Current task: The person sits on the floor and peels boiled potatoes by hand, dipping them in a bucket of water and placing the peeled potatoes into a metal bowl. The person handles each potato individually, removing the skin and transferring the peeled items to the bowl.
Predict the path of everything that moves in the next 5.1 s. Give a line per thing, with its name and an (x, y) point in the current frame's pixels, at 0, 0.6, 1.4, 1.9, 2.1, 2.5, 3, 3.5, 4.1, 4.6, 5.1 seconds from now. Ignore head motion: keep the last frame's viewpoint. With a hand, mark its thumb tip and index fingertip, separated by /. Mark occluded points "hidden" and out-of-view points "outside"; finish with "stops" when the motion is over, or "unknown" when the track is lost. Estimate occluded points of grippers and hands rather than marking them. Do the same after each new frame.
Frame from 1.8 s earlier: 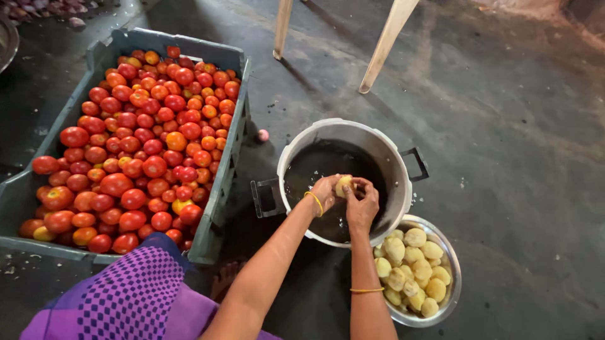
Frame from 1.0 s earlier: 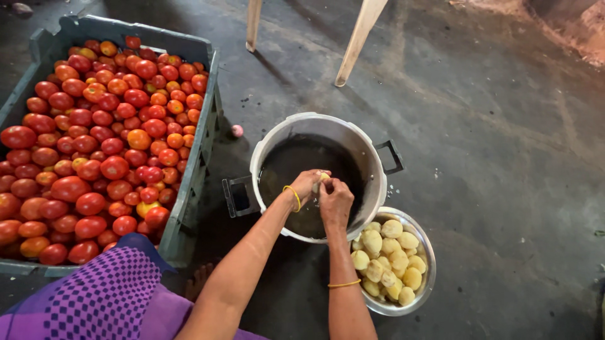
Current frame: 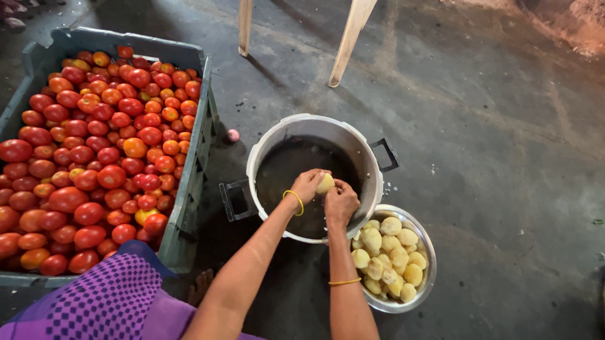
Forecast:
small yellow boiled potato: (325, 183) (323, 183) (304, 172) (311, 173) (313, 176) (314, 176) (318, 173) (328, 176) (306, 176) (309, 177) (329, 205)
left hand: (323, 173)/(329, 173) (323, 170)/(329, 174) (294, 156)/(312, 169) (304, 160)/(308, 169) (308, 161)/(310, 170) (312, 157)/(320, 171) (315, 161)/(319, 165) (325, 170)/(329, 170) (298, 149)/(314, 171) (305, 152)/(320, 171) (295, 157)/(308, 160)
right hand: (335, 184)/(336, 179) (333, 184)/(334, 178) (297, 211)/(298, 209) (313, 179)/(318, 170) (317, 179)/(319, 174) (334, 179)/(329, 178) (324, 179)/(321, 175) (330, 182)/(329, 179) (333, 188)/(328, 181) (331, 178)/(319, 178) (327, 187)/(316, 191)

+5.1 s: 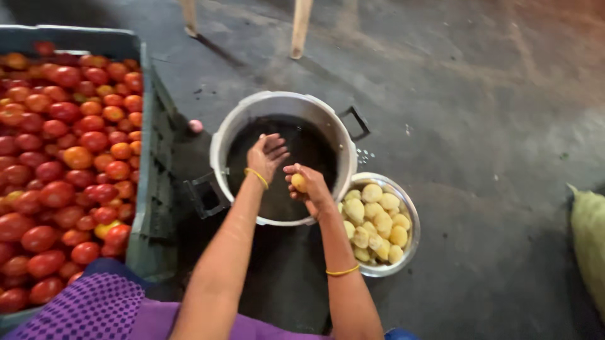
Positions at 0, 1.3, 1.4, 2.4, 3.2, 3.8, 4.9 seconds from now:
small yellow boiled potato: (299, 182) hidden hidden (390, 251) stops
small yellow boiled potato: hidden hidden hidden (289, 169) (287, 165) (292, 164) (291, 155)
left hand: (263, 135)/(277, 137) (295, 154)/(291, 138) (300, 161)/(293, 140) (298, 172)/(291, 159) (295, 170)/(289, 155) (296, 171)/(294, 155) (282, 154)/(287, 154)
right hand: (297, 163)/(287, 168) (366, 164)/(363, 157) (350, 162)/(347, 155) (301, 170)/(303, 166) (299, 173)/(302, 169) (303, 170)/(305, 171) (293, 182)/(297, 180)

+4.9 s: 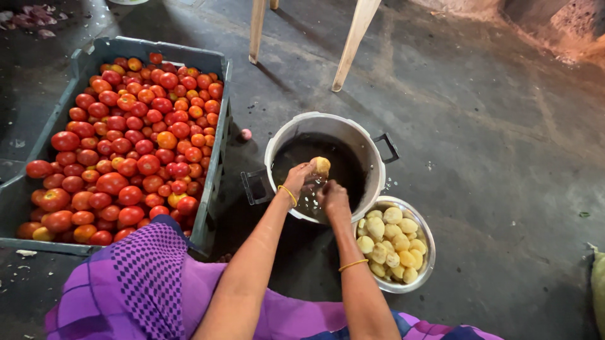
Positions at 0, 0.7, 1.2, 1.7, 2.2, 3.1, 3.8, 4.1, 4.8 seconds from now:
small yellow boiled potato: (320, 166) (328, 174) (331, 173) (329, 173) (330, 175) (326, 175) (330, 174) stops
left hand: (313, 164)/(317, 165) (328, 183)/(324, 172) (326, 173)/(330, 172) (325, 174)/(330, 168) (326, 175)/(329, 166) (319, 170)/(323, 165) (328, 174)/(326, 168) stops
right hand: (320, 189)/(324, 188) (340, 174)/(343, 171) (344, 174)/(344, 175) (341, 172)/(342, 165) (345, 176)/(343, 174) (341, 176)/(338, 173) (338, 174)/(333, 168) stops

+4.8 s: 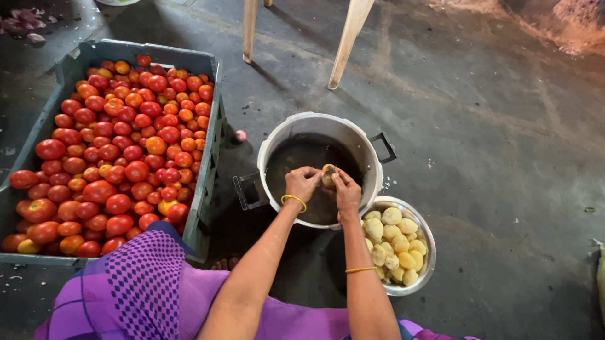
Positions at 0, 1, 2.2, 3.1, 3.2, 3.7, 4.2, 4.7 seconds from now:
small yellow boiled potato: (329, 176) (327, 179) (346, 180) (329, 176) (327, 178) (329, 176) (331, 177) (334, 183)
left hand: (322, 173)/(321, 171) (316, 170)/(315, 174) (301, 167)/(299, 170) (320, 175)/(319, 171) (318, 174)/(317, 172) (313, 170)/(313, 171) (311, 170)/(312, 171) (309, 178)/(308, 169)
right hand: (335, 175)/(332, 168) (338, 178)/(329, 172) (360, 172)/(349, 168) (335, 176)/(334, 168) (332, 177)/(331, 168) (342, 176)/(337, 167) (342, 174)/(339, 168) (346, 172)/(338, 169)

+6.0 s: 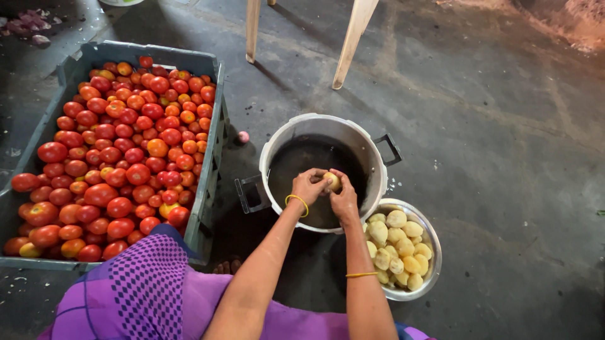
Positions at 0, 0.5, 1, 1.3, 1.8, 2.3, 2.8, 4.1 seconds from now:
right hand: (330, 191)/(332, 170) (330, 190)/(331, 173) (330, 191)/(328, 174) (329, 188)/(334, 171) (328, 190)/(330, 172) (327, 187)/(334, 171) (330, 186)/(331, 171) (346, 178)/(334, 179)

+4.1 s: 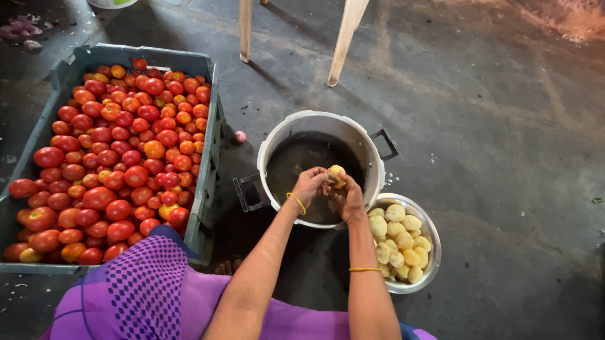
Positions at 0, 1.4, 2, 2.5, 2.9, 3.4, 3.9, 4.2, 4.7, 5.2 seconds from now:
small yellow boiled potato: (337, 176) (346, 179) (345, 181) (346, 180) (354, 178) (345, 174) (340, 173) (339, 174) (337, 175) (353, 171)
left hand: (327, 174)/(329, 174) (335, 172)/(335, 164) (343, 181)/(336, 176) (341, 179)/(336, 175) (337, 182)/(334, 180) (342, 179)/(336, 172) (339, 177)/(333, 176) (337, 176)/(332, 175) (330, 173)/(328, 171) (314, 188)/(309, 171)
right hand: (342, 173)/(331, 174) (357, 175)/(349, 166) (354, 174)/(345, 169) (354, 173)/(345, 168) (364, 177)/(355, 169) (347, 175)/(349, 160) (342, 175)/(343, 161) (341, 176)/(341, 163) (343, 176)/(342, 164) (364, 172)/(350, 163)

